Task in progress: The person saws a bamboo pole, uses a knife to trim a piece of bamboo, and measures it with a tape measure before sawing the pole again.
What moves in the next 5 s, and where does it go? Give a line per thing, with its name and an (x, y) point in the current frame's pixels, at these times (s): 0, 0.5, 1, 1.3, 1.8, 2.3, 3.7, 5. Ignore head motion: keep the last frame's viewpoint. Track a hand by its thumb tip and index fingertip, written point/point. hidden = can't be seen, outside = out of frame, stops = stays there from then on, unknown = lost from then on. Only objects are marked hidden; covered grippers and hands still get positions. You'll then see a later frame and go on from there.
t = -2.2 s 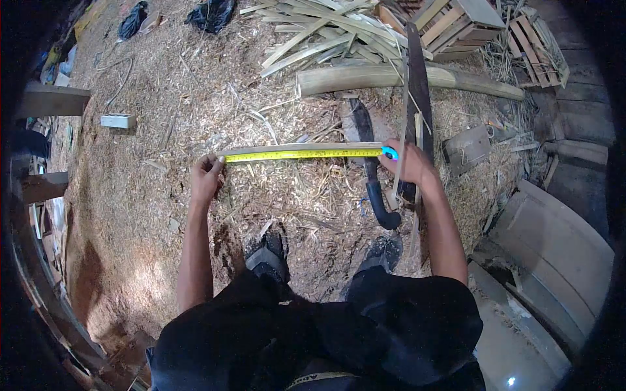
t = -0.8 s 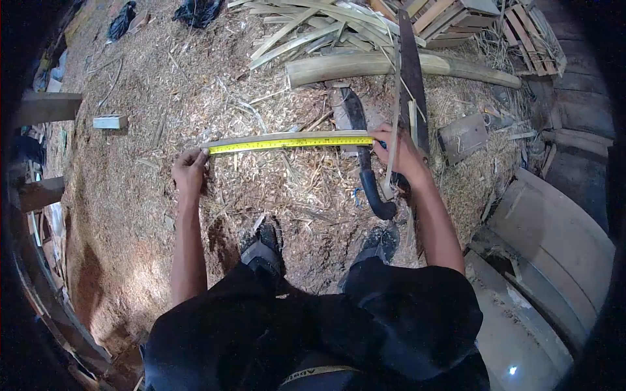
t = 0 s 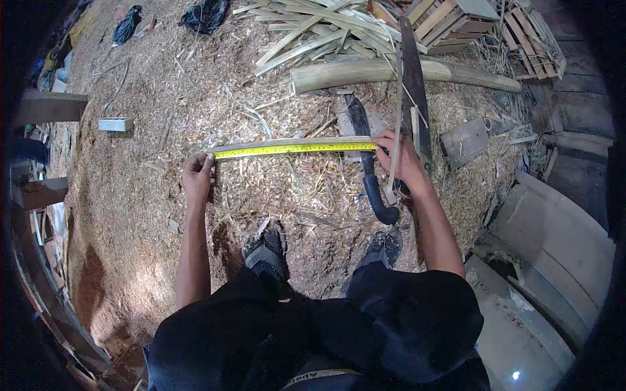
flat bamboo slat: (291, 141) (289, 142) (290, 142) (291, 142) (291, 142) (291, 143) (293, 153) (291, 155)

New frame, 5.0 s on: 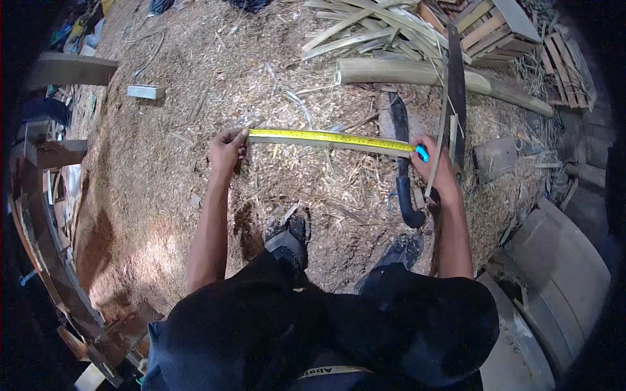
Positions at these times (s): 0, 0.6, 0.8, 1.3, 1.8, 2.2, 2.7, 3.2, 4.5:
left hand: (246, 132)/(245, 131) (245, 134)/(244, 127) (246, 135)/(243, 128) (245, 135)/(241, 136) (245, 135)/(242, 127) (245, 135)/(242, 130) (246, 135)/(245, 138) (246, 135)/(245, 137) (234, 130)/(231, 124)

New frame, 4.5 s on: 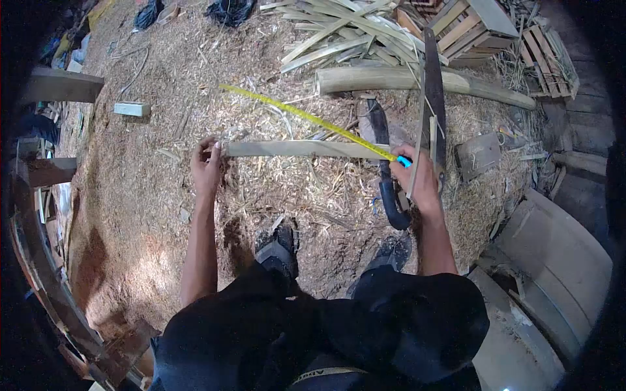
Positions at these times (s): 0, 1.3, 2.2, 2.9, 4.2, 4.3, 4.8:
tape measure with yellow blade: (403, 161) (445, 183) (448, 184) (365, 148) (424, 143) (434, 149) (459, 168)
flat bamboo slat: (305, 149) (330, 152) stops
hand saw with thin bamboo stick: (434, 109) (442, 113) (424, 115) (291, 104) (257, 91) stops
thick bamboo pole: (413, 80) (413, 80) (413, 80) (413, 80) (420, 84) (422, 84) (421, 105)
left hand: (218, 145)/(216, 139) (426, 181)/(424, 172) (406, 165)/(404, 162) (261, 156)/(271, 159) (329, 95)/(316, 82) (328, 82)/(316, 78) (339, 114)/(341, 117)
right hand: (394, 165)/(398, 156) (439, 180)/(442, 175) (441, 180)/(442, 175) (357, 147)/(362, 143) (418, 138)/(418, 134) (427, 145)/(428, 141) (453, 166)/(454, 161)

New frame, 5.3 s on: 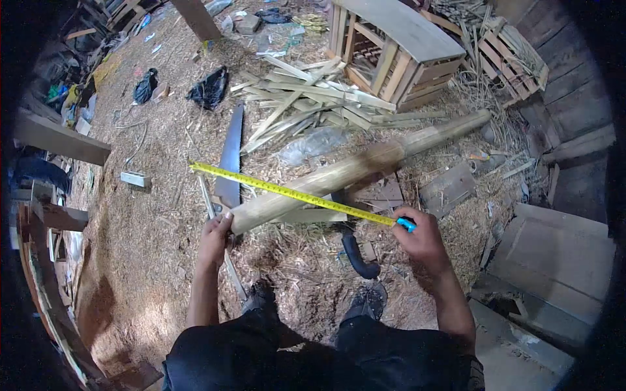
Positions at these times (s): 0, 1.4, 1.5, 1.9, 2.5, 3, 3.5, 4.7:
tape measure with yellow blade: (405, 225) (405, 183) (409, 187) (399, 225) (400, 196) (392, 201) (385, 197) (412, 195)
thick bamboo pole: (362, 165) (345, 170) (347, 171) (358, 191) (346, 193) (346, 196) (351, 199) (365, 197)
left hand: (232, 213)/(241, 218) (187, 226)/(198, 217) (184, 221)/(196, 213) (205, 188)/(219, 186) (214, 192)/(224, 194) (203, 186)/(219, 198) (219, 192)/(222, 198) (225, 196)/(224, 200)
right hand: (397, 227)/(398, 220) (418, 173)/(412, 168) (424, 177)/(419, 170) (409, 213)/(409, 208) (395, 202)/(394, 199) (385, 198)/(385, 198) (381, 194)/(383, 195) (401, 196)/(416, 191)

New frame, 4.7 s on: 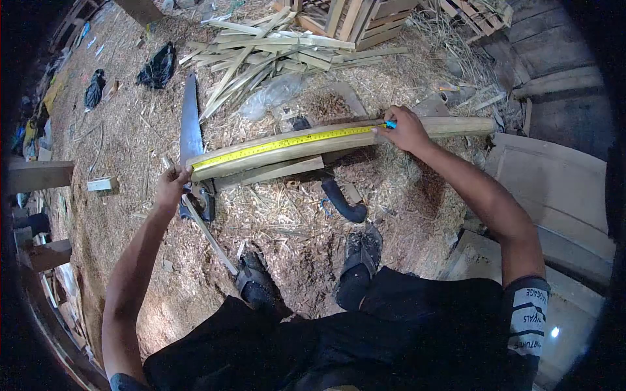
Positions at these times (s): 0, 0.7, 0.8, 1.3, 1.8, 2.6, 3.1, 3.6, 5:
left hand: (190, 167)/(191, 172) (190, 166)/(189, 171) (190, 166)/(190, 171) (190, 163)/(191, 170) (191, 160)/(193, 167) (191, 159)/(192, 169) (192, 161)/(192, 172) (192, 161)/(195, 170) (343, 152)/(330, 117)

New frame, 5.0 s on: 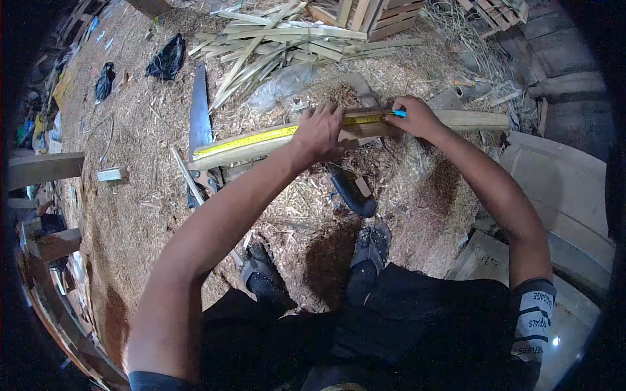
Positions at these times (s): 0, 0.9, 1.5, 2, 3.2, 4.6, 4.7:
tape measure with yellow blade: (398, 114) (400, 119) (399, 116) (401, 108) (492, 104) (377, 110) (374, 110)
left hand: (352, 145)/(339, 109) (364, 132)/(345, 114) (365, 132)/(346, 116) (367, 131)/(351, 115) (368, 132)/(348, 116) (365, 135)/(353, 119) (366, 134)/(354, 117)
right hand: (388, 120)/(398, 112) (387, 123)/(400, 114) (387, 123)/(400, 118) (389, 116)/(399, 110) (483, 107)/(489, 106) (374, 116)/(377, 101) (373, 117)/(377, 102)

